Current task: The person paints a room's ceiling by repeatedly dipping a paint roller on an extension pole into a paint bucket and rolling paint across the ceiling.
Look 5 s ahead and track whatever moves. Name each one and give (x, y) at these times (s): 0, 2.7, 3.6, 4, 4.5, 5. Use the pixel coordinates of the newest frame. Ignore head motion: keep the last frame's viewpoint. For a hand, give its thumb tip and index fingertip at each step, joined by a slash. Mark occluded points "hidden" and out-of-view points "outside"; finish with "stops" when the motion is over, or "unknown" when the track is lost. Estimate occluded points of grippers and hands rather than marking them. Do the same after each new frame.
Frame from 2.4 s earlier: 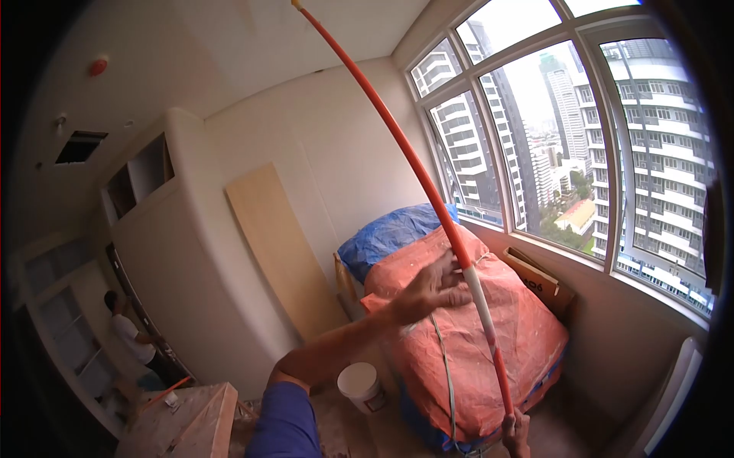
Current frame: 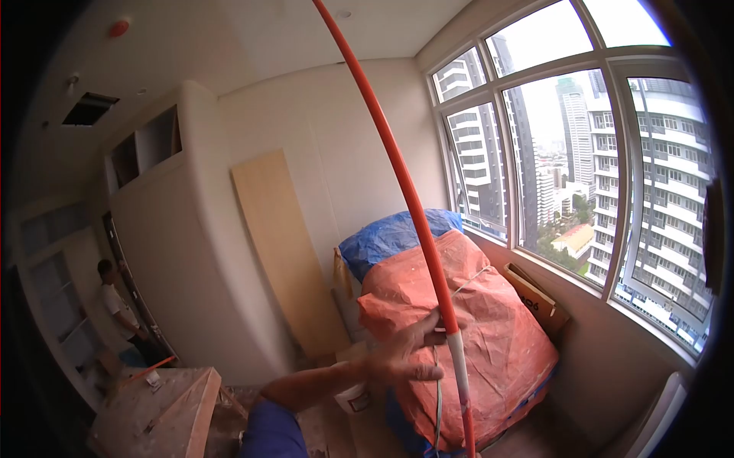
paint roller on orange extension pole: (420, 223) (399, 223) (341, 185) (328, 184) (381, 207) (420, 222)
left hand: (440, 368)/(449, 303) (394, 329)/(409, 252) (324, 198)/(347, 189) (313, 195)/(333, 187) (299, 326)/(353, 253) (303, 446)/(365, 324)
right hand: (469, 457)/(467, 457) outside (404, 404)/(409, 408) (391, 397)/(397, 404) (404, 453)/(409, 455) outside

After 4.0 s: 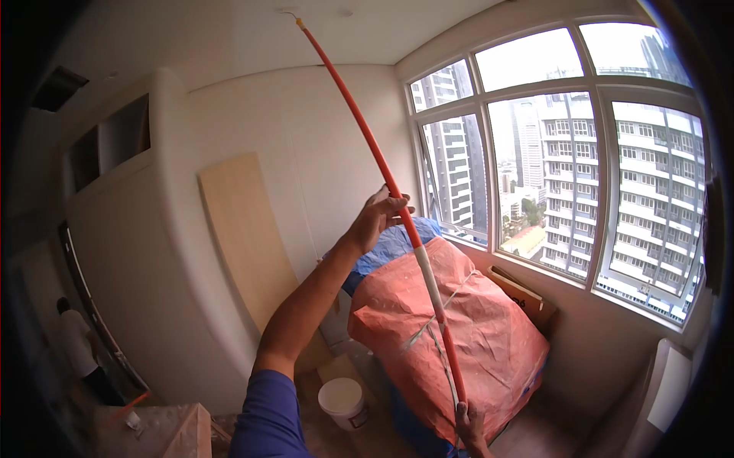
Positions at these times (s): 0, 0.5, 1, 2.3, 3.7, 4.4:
paint roller on orange extension pole: (392, 187) (487, 214) (532, 228) (392, 170) (467, 247) (386, 186)
left hand: (403, 198)/(407, 190) (548, 338)/(525, 259) (586, 432)/(567, 319) (396, 160)/(399, 165) (544, 428)/(517, 311) (443, 277)/(419, 228)
right hand: (461, 405)/(461, 410) (488, 451)/(485, 452) outside (479, 419)/(478, 423) outside (473, 430)/(474, 431)

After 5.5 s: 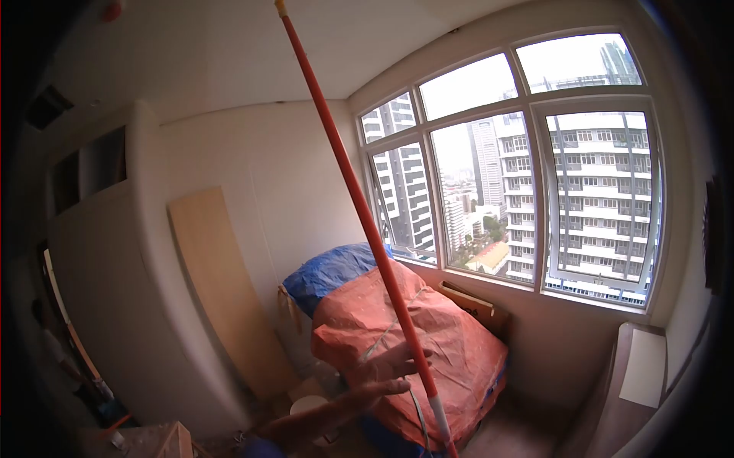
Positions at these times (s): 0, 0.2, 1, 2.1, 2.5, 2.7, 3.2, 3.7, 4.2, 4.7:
paint roller on orange extension pole: (380, 254) (362, 292) (283, 403) (206, 411) (204, 415) (213, 387) (297, 298) (347, 237) (364, 214) (364, 204)
left hand: (409, 387)/(419, 343) (395, 366)/(398, 331) (284, 412)/(303, 418) (206, 411)/(218, 419) (204, 416)/(218, 422) (212, 387)/(226, 395) (291, 291)/(301, 298) (345, 219)/(345, 217) (360, 205)/(364, 205) (360, 200)/(364, 200)
right hand: outside/(458, 452) outside/(461, 455) (435, 455)/(436, 453) (405, 452)/(409, 452) outside outside (404, 416)/(408, 414) (431, 389)/(436, 387) (430, 350)/(435, 352) (430, 338)/(433, 340)

